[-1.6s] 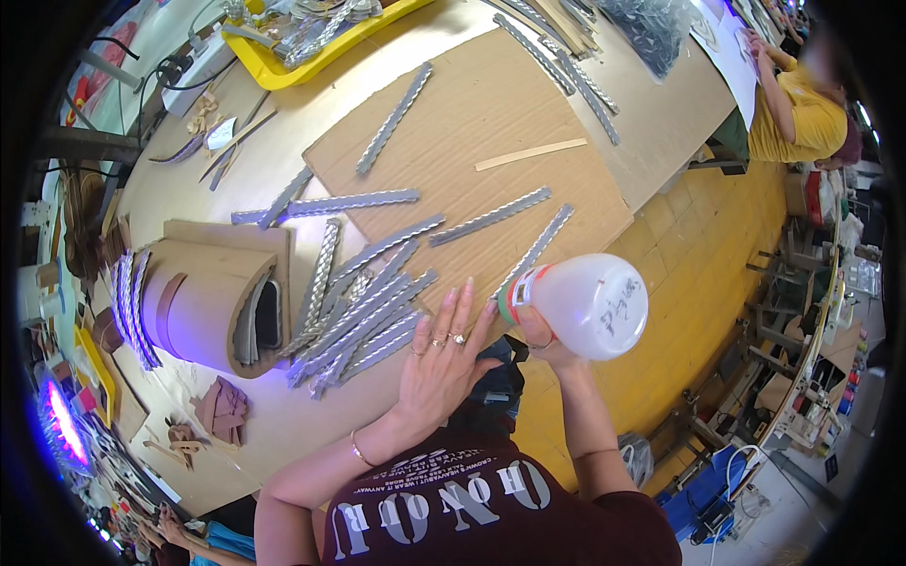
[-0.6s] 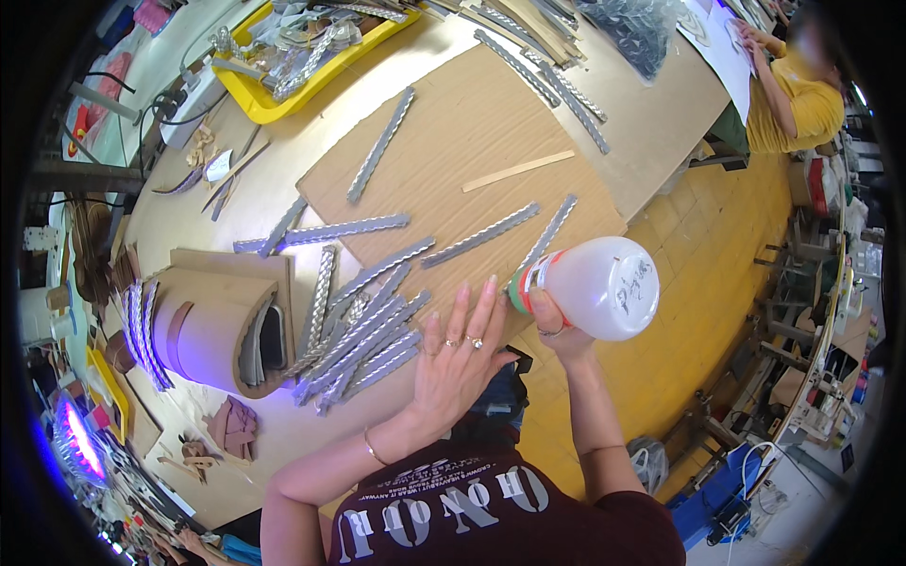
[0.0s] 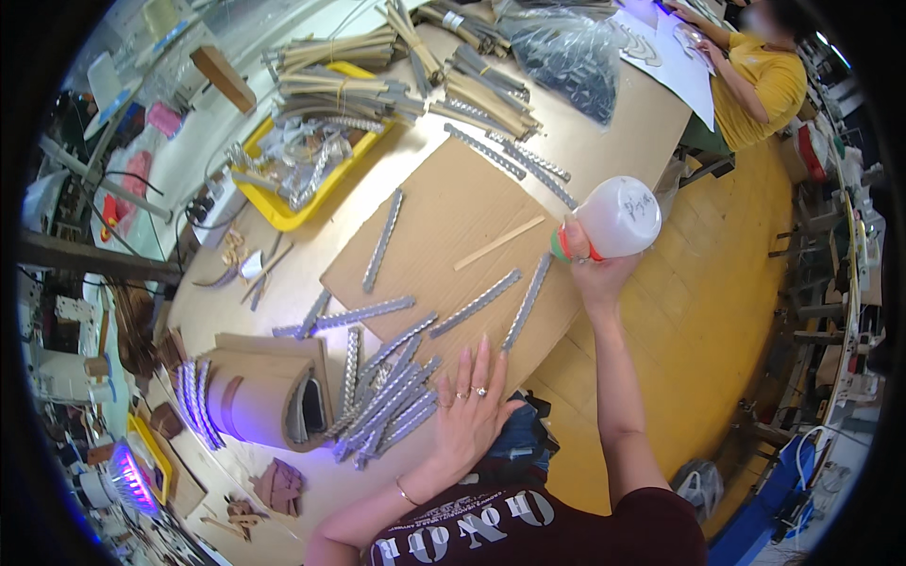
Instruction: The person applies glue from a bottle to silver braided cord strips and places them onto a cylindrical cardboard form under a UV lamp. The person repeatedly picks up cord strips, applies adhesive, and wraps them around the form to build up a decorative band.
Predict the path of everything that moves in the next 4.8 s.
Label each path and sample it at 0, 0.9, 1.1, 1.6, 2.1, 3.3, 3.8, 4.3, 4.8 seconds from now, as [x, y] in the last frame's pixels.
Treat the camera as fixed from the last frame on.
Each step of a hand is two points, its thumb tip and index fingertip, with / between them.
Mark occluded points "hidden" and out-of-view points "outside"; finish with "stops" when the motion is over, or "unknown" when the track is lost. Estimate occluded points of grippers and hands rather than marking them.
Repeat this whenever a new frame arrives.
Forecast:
plastic glue bottle with red label and green cap: [606, 224] [638, 207] [627, 211] [628, 210] [625, 208] [638, 243] [596, 238] [591, 254] [570, 296]
silver braided strip: [527, 301] [527, 301] [506, 326] [432, 384] stops
silver braided strip: [538, 160] [538, 160] [538, 160] [538, 160] [535, 162] [519, 296] [516, 299] stops
left hand: [517, 402]/[500, 355] [520, 331]/[503, 305] [481, 356]/[467, 340] [509, 227]/[523, 204] [534, 191]/[538, 183] [517, 332]/[511, 307] [534, 400]/[510, 345] [531, 402]/[513, 345] [524, 412]/[505, 361]
right hand: [570, 222]/[590, 213] [650, 200]/[633, 186] [642, 201]/[629, 187] [642, 203]/[627, 188] [637, 202]/[626, 188] [615, 236]/[623, 225] [551, 238]/[574, 228] [537, 260]/[561, 253] [520, 310]/[527, 304]

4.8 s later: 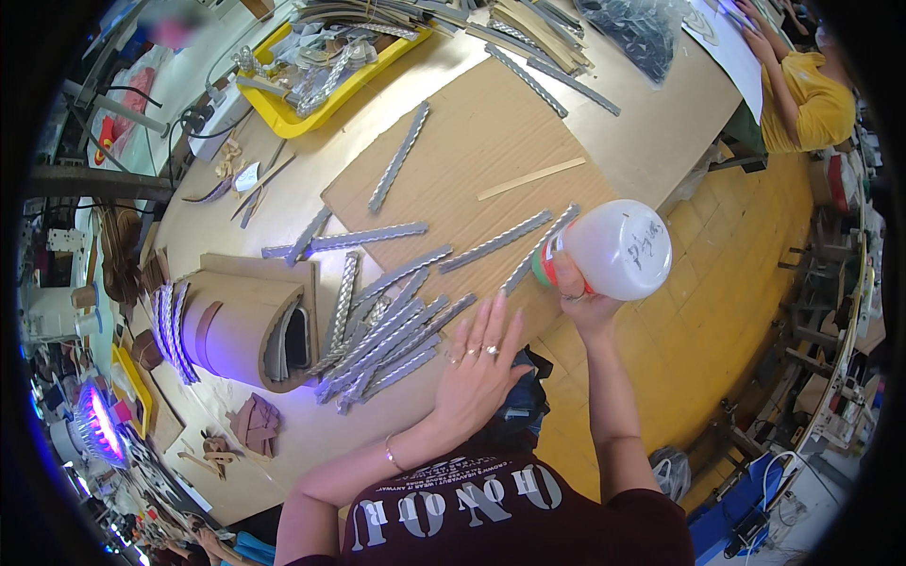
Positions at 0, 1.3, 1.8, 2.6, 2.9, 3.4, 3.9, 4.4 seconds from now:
plastic glue bottle with red label and green cap: [604, 252] [636, 215] [663, 182] [661, 182] [659, 181] [661, 184] [668, 195] [675, 230]
silver braided strip: [538, 250] [535, 251] [548, 250] [548, 250] [548, 250] [548, 250] [543, 241] [524, 238]
silver braided strip: [575, 85] [575, 85] [575, 85] [575, 85] [575, 85] [594, 95] [585, 176] [566, 268]
silver braided strip: [528, 79] [528, 79] [528, 79] [523, 106] [484, 96] stops
left hand: [526, 370]/[515, 311] [521, 363]/[504, 304] [514, 226]/[524, 189] [527, 145]/[540, 128] [538, 113]/[543, 99] [577, 115]/[576, 110] [537, 253]/[533, 237] [542, 283]/[547, 259]
right hand: [546, 256]/[555, 251] [585, 217]/[605, 202] [684, 176]/[668, 160] [681, 179]/[662, 160] [679, 176]/[661, 159] [682, 185]/[665, 164] [697, 199]/[664, 166] [685, 230]/[674, 203]

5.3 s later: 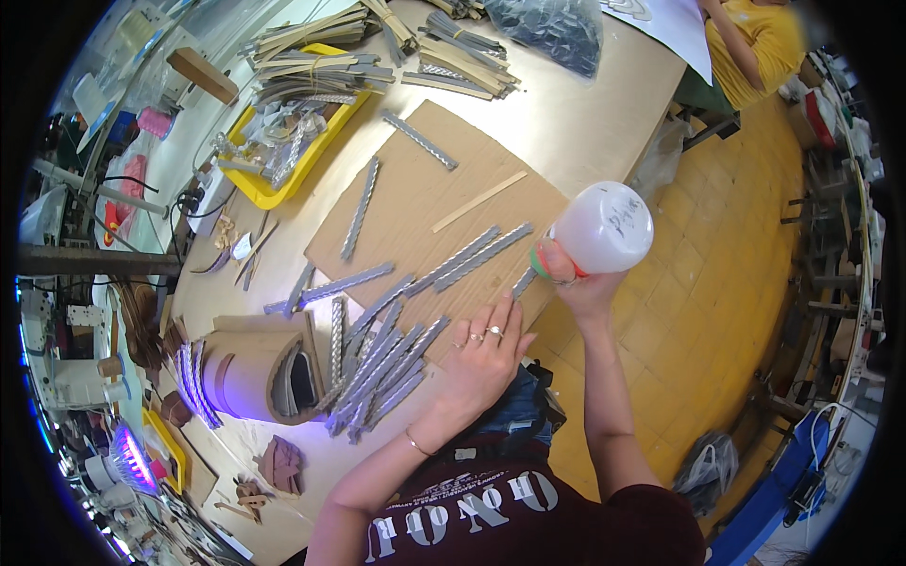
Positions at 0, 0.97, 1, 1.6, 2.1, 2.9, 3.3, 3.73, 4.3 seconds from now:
plastic glue bottle with red label and green cap: [595, 233] [578, 273] [576, 270] [546, 311] [536, 332] [605, 105] stops
silver braided strip: [527, 280] [513, 305] [511, 303] [511, 303] [517, 297] [511, 308] stops
bundle of tan and grey strips: [466, 61] [466, 61] [466, 61] [466, 61] [466, 61] [466, 61] [463, 80] [460, 74] [499, 68]
left hand: [525, 337]/[515, 306] [519, 369]/[503, 329] [512, 374]/[495, 334] [492, 382]/[475, 348] [494, 377]/[477, 344] [435, 134]/[453, 102] [430, 84]/[456, 61] [430, 101]/[442, 76] [478, 76]/[484, 49]
right hand: [539, 242]/[566, 227] [532, 288]/[554, 255] [532, 285]/[555, 252] [497, 327]/[498, 315] [485, 342]/[489, 331] [615, 90]/[597, 87] [611, 96]/[592, 95] [613, 98]/[593, 97] [622, 98]/[600, 95]

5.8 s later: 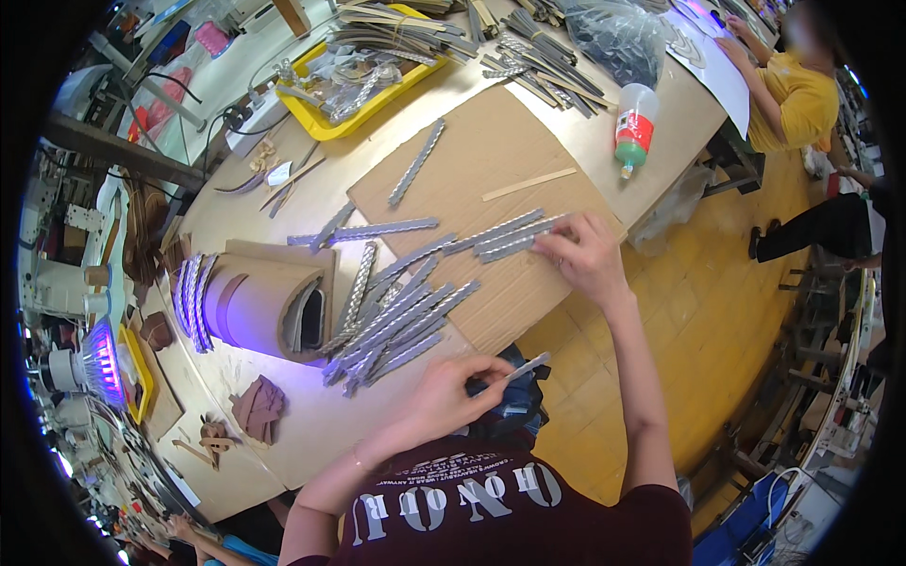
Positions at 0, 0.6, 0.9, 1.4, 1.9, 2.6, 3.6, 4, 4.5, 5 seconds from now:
silver braided strip: [521, 246] [529, 223] stops
silver braided strip: [515, 375] [506, 307] [505, 311] [504, 314] [504, 317] [505, 319] [506, 317] [505, 317] [505, 318] [522, 312]
left hand: [498, 383]/[504, 369] [524, 368]/[526, 330] [542, 375]/[534, 321] [533, 369]/[538, 318] [530, 360]/[540, 321] [531, 360]/[542, 323] [535, 358]/[540, 321] [537, 359]/[539, 320] [533, 353]/[538, 320] [538, 351]/[539, 315]
right hand: [543, 249]/[546, 242] [557, 295]/[570, 283] [550, 291]/[563, 286] [549, 293]/[562, 286] [552, 296]/[564, 292] [551, 296]/[564, 293] [553, 290]/[563, 293] [553, 289]/[561, 293] [559, 304]/[562, 293] [578, 313]/[584, 295]

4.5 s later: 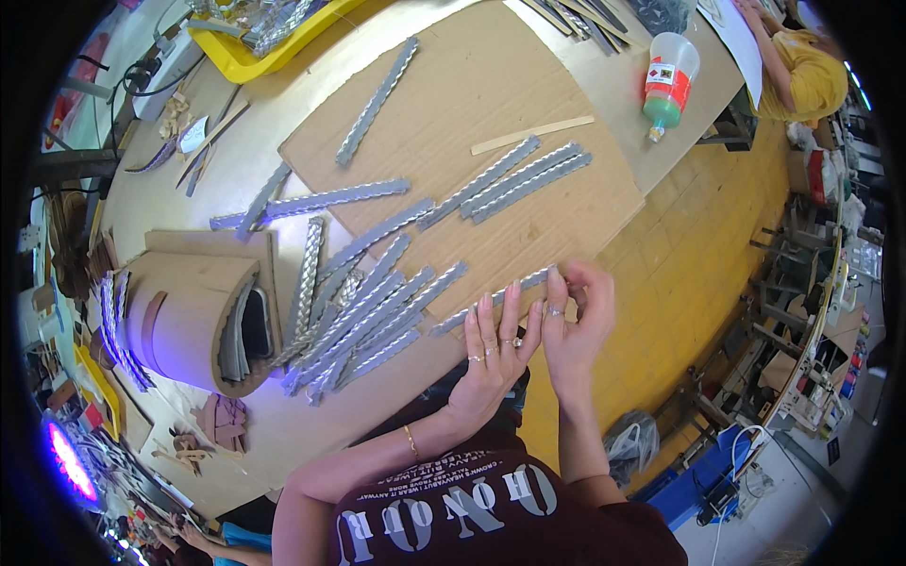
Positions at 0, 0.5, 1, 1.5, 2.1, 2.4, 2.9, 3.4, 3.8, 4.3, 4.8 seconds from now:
silver braided strip: [494, 299] [514, 282] [555, 260] [489, 301] [507, 269] [509, 271] [508, 272] [512, 271] [507, 272] [510, 266] [507, 261]
left hand: [523, 332]/[532, 296] [530, 330]/[533, 292] [545, 303]/[532, 259] [480, 337]/[414, 295] [528, 338]/[525, 280] [536, 338]/[531, 282] [526, 316]/[536, 283] [529, 312]/[537, 282] [527, 311]/[535, 283] [517, 322]/[517, 279] [484, 327]/[460, 271]
right hand: [557, 280]/[562, 268] [573, 284]/[581, 263] [550, 328]/[542, 302] [551, 304]/[541, 320] [579, 262]/[588, 263] [572, 265]/[582, 262] [568, 282]/[576, 281] [574, 254]/[581, 256] [568, 255]/[576, 251] [569, 289]/[566, 242] [564, 280]/[566, 236]

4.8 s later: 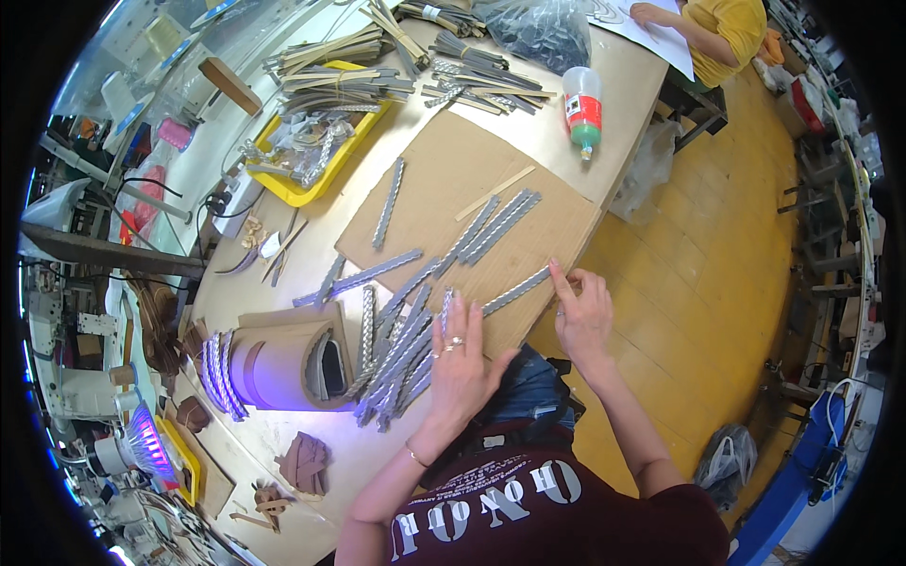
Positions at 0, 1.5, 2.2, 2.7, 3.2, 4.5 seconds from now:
silver braided strip: [444, 314] [448, 308] [450, 303] [450, 307] [451, 302] [447, 335]
silver braided strip: [512, 293] [516, 282] [517, 281] [517, 283] [519, 281] [485, 239]
left hand: [509, 349]/[475, 306] [480, 330]/[481, 322] [469, 329]/[477, 319] [466, 335]/[472, 321] [465, 349]/[470, 324] [429, 351]/[417, 326]
right hand: [569, 299]/[551, 260] [518, 325]/[500, 303] [519, 326]/[501, 301] [518, 324]/[494, 306] [511, 339]/[487, 312] [503, 244]/[507, 230]

